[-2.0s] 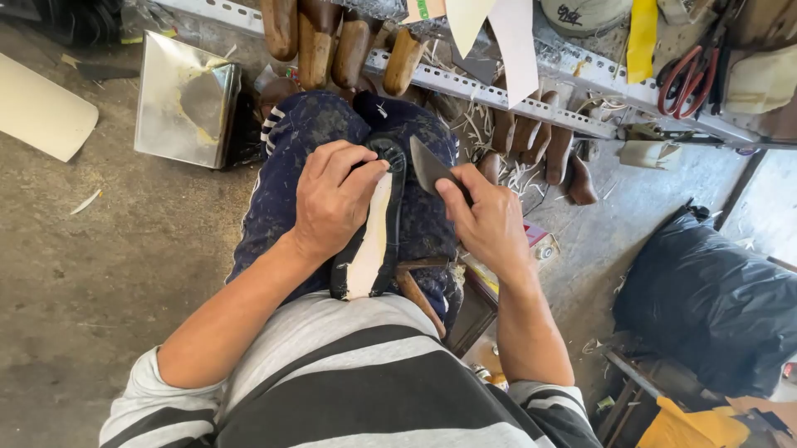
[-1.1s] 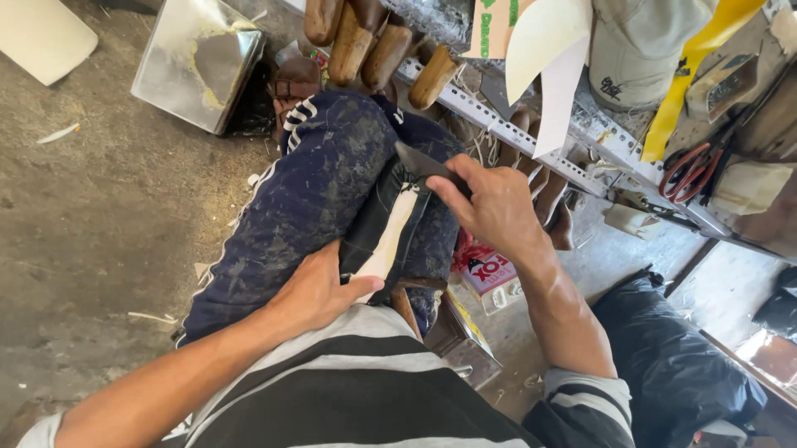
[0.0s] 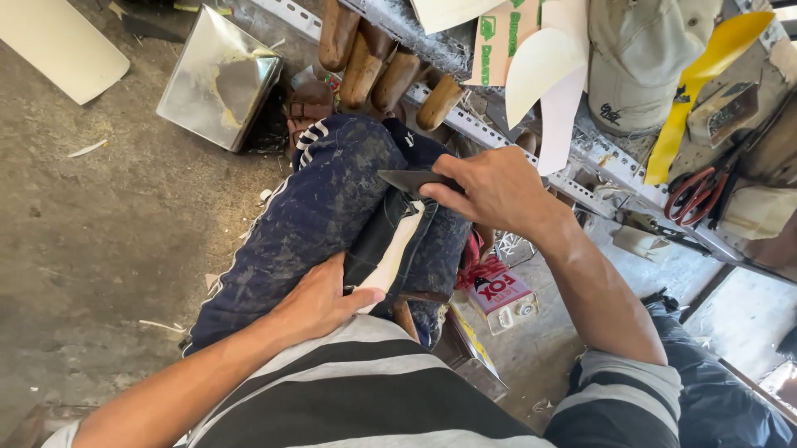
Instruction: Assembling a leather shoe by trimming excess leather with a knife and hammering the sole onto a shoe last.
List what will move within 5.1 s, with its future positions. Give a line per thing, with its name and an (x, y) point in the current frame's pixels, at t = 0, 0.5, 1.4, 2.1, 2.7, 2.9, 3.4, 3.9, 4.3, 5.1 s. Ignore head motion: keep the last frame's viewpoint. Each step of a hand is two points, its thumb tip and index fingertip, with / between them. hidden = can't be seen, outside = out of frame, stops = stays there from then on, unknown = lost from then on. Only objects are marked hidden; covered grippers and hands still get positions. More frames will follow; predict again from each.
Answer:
black leather shoe on a last: (391, 249) (391, 253) (376, 251) (368, 246) (378, 240) (380, 238) (389, 249) (376, 235) (373, 228) (355, 229)
flat steel knife: (417, 182) (417, 190) (562, 260) (494, 301) (488, 281) (491, 255) (624, 253) (669, 170) (649, 223) (649, 223)
wooden-handled cobbler's hammer: (405, 309) (405, 309) (405, 309) (405, 309) (405, 309) (405, 309) (405, 309) (405, 309) (394, 302) (496, 304)
left hand: (381, 292)/(361, 264) (378, 295)/(356, 267) (375, 251)/(405, 194) (460, 270)/(459, 260) (463, 255)/(455, 251) (459, 256)/(452, 248) (451, 281)/(479, 238) (410, 265)/(440, 214) (417, 256)/(432, 203) (402, 251)/(421, 207)
right hand: (428, 191)/(446, 183) (432, 200)/(453, 194) (551, 265)/(545, 256) (473, 293)/(472, 285) (466, 276)/(470, 278) (462, 250)/(470, 252) (594, 262)/(600, 236) (643, 178)/(678, 163) (380, 321)/(400, 321) (475, 295)/(488, 272)

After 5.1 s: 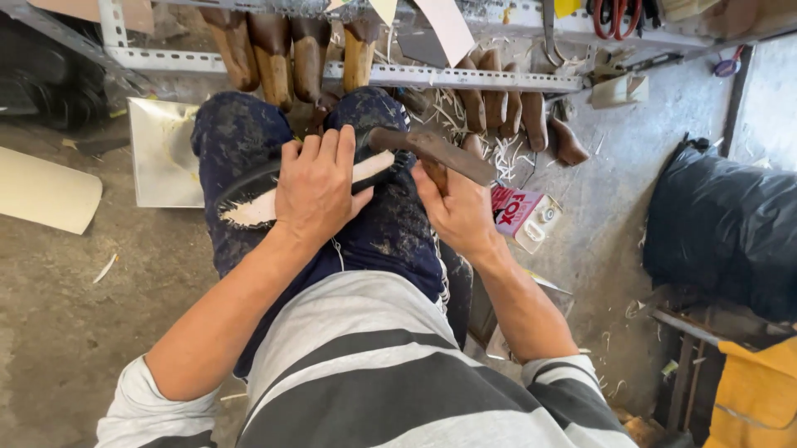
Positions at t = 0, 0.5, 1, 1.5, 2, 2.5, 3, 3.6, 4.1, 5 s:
black leather shoe on a last: (309, 182) (310, 181) (311, 180) (308, 177) (307, 183) (308, 172) (309, 175) (306, 168) (333, 169) (352, 166)
wooden-handled cobbler's hammer: (431, 153) (433, 153) (487, 154) (450, 157) (423, 177) (457, 142) (485, 165) (489, 191) (488, 172) (497, 143)
left hand: (366, 185)/(348, 129) (364, 184)/(346, 127) (362, 186)/(345, 128) (360, 184)/(346, 127) (369, 185)/(344, 130) (366, 178)/(342, 125) (364, 183)/(339, 128) (368, 177)/(338, 124) (381, 178)/(354, 137) (406, 166)/(371, 110)
right hand: (418, 163)/(419, 138) (405, 161)/(411, 146) (455, 166)/(448, 176) (480, 157)/(456, 184) (411, 186)/(404, 161) (435, 166)/(435, 172) (456, 168)/(453, 168) (453, 192)/(451, 195) (469, 187)/(469, 175) (471, 159)/(464, 164)

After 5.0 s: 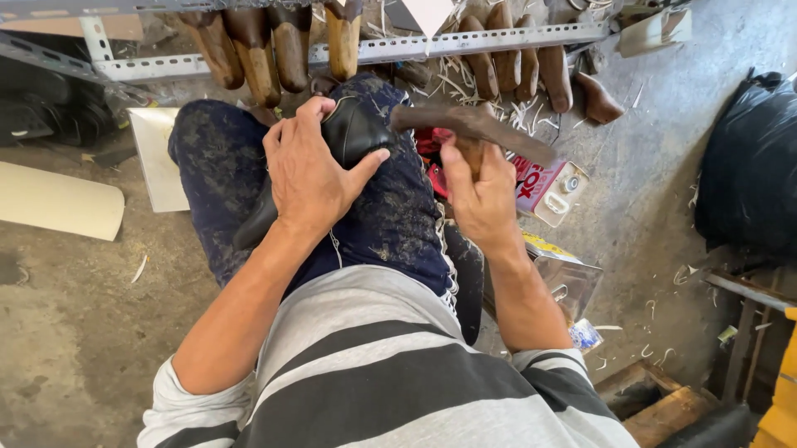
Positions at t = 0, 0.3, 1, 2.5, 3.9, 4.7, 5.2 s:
black leather shoe on a last: (319, 168) (320, 169) (245, 224) (245, 202) (262, 189) stops
wooden-handled cobbler's hammer: (471, 127) (480, 121) (394, 184) (365, 148) (289, 205) (336, 138) (294, 189)
left hand: (379, 160)/(329, 106) (381, 159)/(329, 104) (287, 226)/(234, 180) (282, 205)/(230, 157) (302, 187)/(259, 138) (298, 185)/(253, 132) (290, 183)/(267, 112)
right hand: (442, 149)/(437, 154) (460, 143)/(448, 154) (376, 206)/(372, 208) (342, 184)/(354, 186) (273, 222)/(303, 207) (327, 174)/(355, 164) (298, 193)/(307, 190)

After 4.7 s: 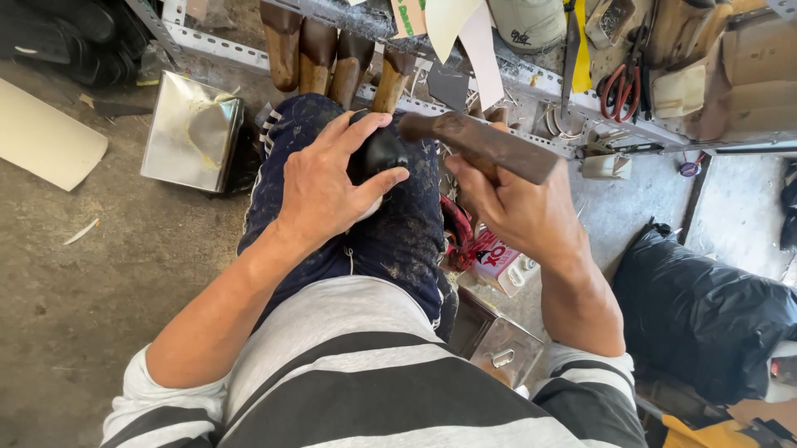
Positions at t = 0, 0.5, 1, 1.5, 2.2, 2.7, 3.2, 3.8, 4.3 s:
black leather shoe on a last: (376, 162) (371, 164) (365, 165) (356, 223) (383, 207) (385, 205) stops
wooden-handled cobbler's hammer: (473, 141) (431, 167) (515, 130) (506, 199) (489, 206) (455, 222) (454, 219) (461, 226) (453, 216)
left hand: (406, 171)/(385, 118) (409, 165)/(395, 108) (396, 173)/(378, 114) (412, 209)/(405, 126) (398, 218)/(387, 154) stops
right hand: (463, 163)/(470, 167) (431, 172)/(444, 170) (488, 156)/(492, 179) (488, 219)/(484, 220) (469, 209)/(461, 207) (437, 220)/(446, 231) (435, 216)/(446, 235) (435, 224)/(449, 230) (434, 209)/(446, 227)

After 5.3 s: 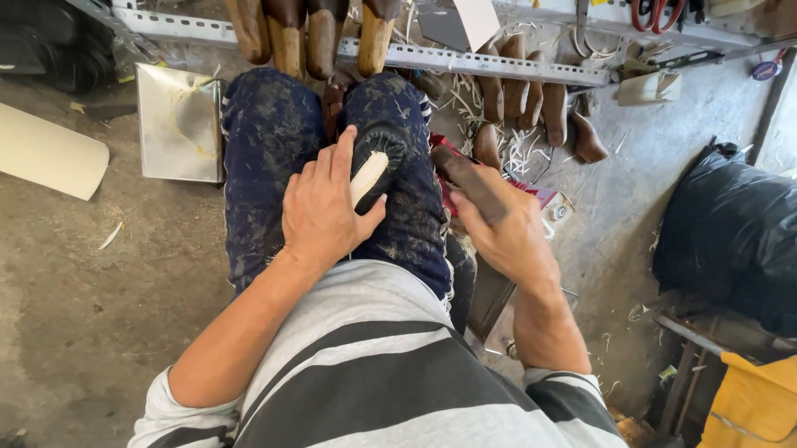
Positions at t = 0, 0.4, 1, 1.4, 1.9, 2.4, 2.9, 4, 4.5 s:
black leather shoe on a last: (361, 187) (362, 185) (359, 187) (372, 152) (322, 186) (302, 206) (298, 200) (375, 162) (377, 158)
wooden-handled cobbler's hammer: (471, 184) (483, 175) (494, 169) (482, 193) (461, 189) (480, 253) (449, 229) (505, 157) (479, 123)
left hand: (380, 199)/(351, 128) (381, 200)/(351, 128) (378, 200)/(348, 129) (402, 171)/(351, 112) (358, 214)/(334, 150) (345, 218)/(313, 173) (339, 211)/(308, 164) (411, 178)/(397, 127) (414, 157)/(402, 114)
right hand: (457, 194)/(457, 173) (455, 177)/(455, 164) (469, 175)/(470, 162) (457, 197)/(451, 204) (443, 201)/(443, 197) (453, 263)/(457, 243) (424, 226)/(417, 224) (478, 168)/(468, 185) (451, 150)/(474, 184)

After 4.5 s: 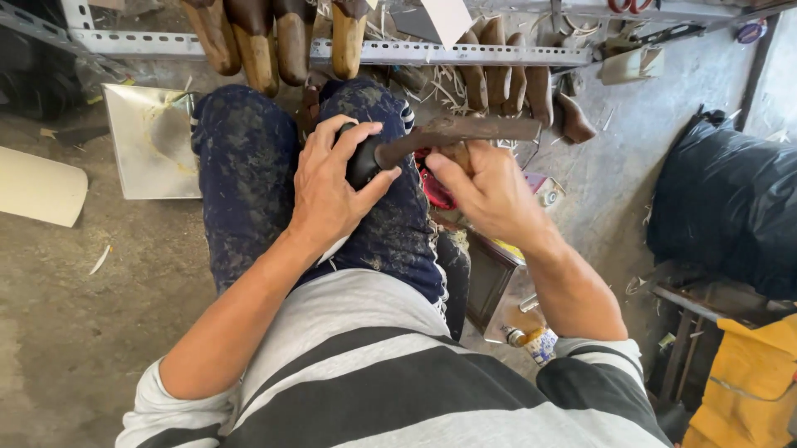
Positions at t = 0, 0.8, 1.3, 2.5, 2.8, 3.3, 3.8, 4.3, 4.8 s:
black leather shoe on a last: (356, 174) (355, 173) (330, 189) (301, 197) stops
wooden-handled cobbler's hammer: (456, 133) (448, 148) (519, 161) (478, 177) (561, 192) (450, 171) (412, 179) (483, 186) (437, 153)
left hand: (395, 170)/(378, 127) (392, 165)/(378, 122) (363, 155)/(344, 94) (357, 199)/(326, 138) (358, 195)/(324, 138) (358, 192)/(325, 139) (360, 193)/(326, 140) (359, 200)/(325, 148) (358, 193)/(322, 143)
right hand: (430, 163)/(457, 194) (430, 168)/(435, 159) (485, 173)/(463, 181) (458, 188)/(445, 197) (546, 223)/(484, 209) (435, 167)/(435, 177) (456, 190)/(447, 206) (449, 196)/(443, 233) (411, 165)/(414, 168)

